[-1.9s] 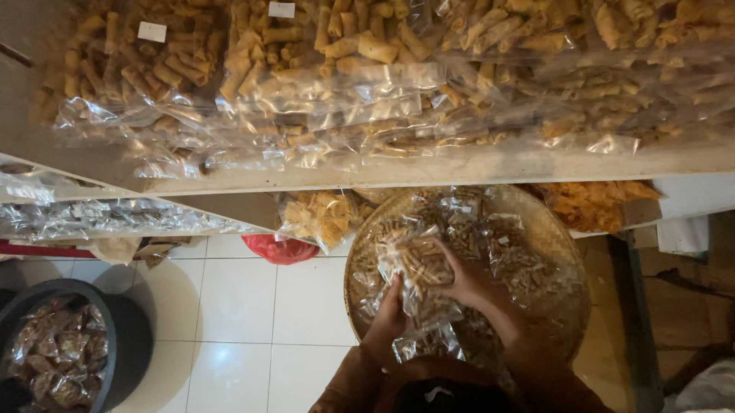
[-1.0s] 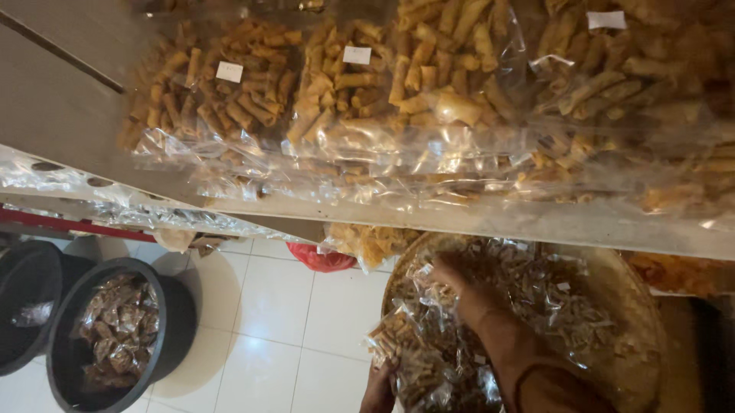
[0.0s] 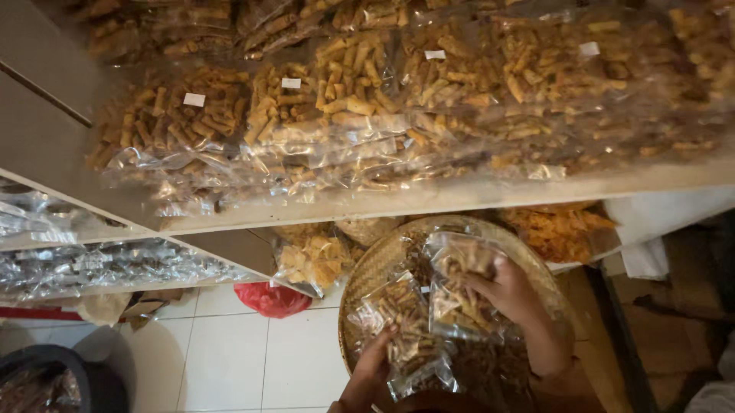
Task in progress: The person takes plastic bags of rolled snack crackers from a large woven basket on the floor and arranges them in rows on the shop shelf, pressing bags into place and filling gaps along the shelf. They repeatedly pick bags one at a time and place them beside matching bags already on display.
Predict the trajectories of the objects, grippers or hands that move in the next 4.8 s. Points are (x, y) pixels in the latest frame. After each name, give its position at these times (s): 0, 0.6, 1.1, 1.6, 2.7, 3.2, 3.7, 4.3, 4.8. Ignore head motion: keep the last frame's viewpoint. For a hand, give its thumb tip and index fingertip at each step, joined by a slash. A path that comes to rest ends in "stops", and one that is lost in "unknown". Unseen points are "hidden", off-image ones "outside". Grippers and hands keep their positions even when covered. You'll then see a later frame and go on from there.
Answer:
labelled bag of rolled crackers: (408, 335) (432, 322) (450, 297) (465, 276) (511, 266) (523, 268) (548, 247) (638, 145) (612, 121)
clear bag of rolled crackers: (463, 287) (469, 321) (627, 28) (697, 8) stops
clear bag of rolled crackers: (400, 319) (423, 302) (443, 283) (476, 256) outside outside outside outside outside
labelled bag of rolled crackers: hidden outside outside outside outside outside outside outside (698, 52)
left hand: (395, 329)/(403, 322) (426, 323)/(419, 303) (426, 287)/(424, 274) (445, 249)/(461, 243) (498, 228)/(499, 220) (510, 231)/(509, 222) (535, 205)/(554, 211) (651, 88)/(653, 84) (625, 71)/(617, 83)
right hand: (466, 283)/(471, 253) (479, 361)/(486, 273) (646, 31)/outside (534, 301)/(524, 249) outside outside outside outside outside

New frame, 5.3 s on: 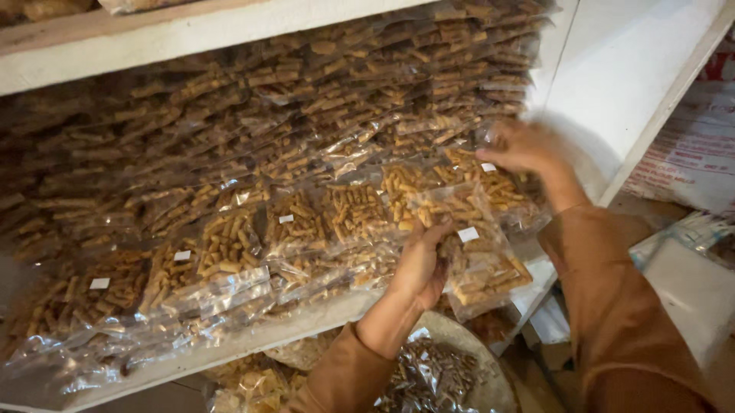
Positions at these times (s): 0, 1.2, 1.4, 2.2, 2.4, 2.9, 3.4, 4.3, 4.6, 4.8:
labelled bag of rolled crackers: (473, 250) (470, 198) (471, 200) (512, 188) (512, 188) hidden hidden hidden hidden hidden
small bag of rolled crackers: hidden hidden hidden (438, 376) (438, 376) (408, 390) (387, 397) outside outside outside
left hand: (445, 224)/(443, 216) (477, 233)/(450, 172) (468, 234)/(465, 172) outside outside outside outside/(401, 401) (359, 400)/(358, 398) (310, 404)/(323, 393) (326, 410)/(344, 412)
right hand: (481, 147)/(490, 123) (482, 204)/(459, 169) (476, 198)/(462, 168) (481, 367)/(488, 342) (452, 384)/(454, 360) (410, 385)/(428, 352) (415, 399)/(426, 361) outside/(380, 410) outside/(380, 396) outside/(384, 400)

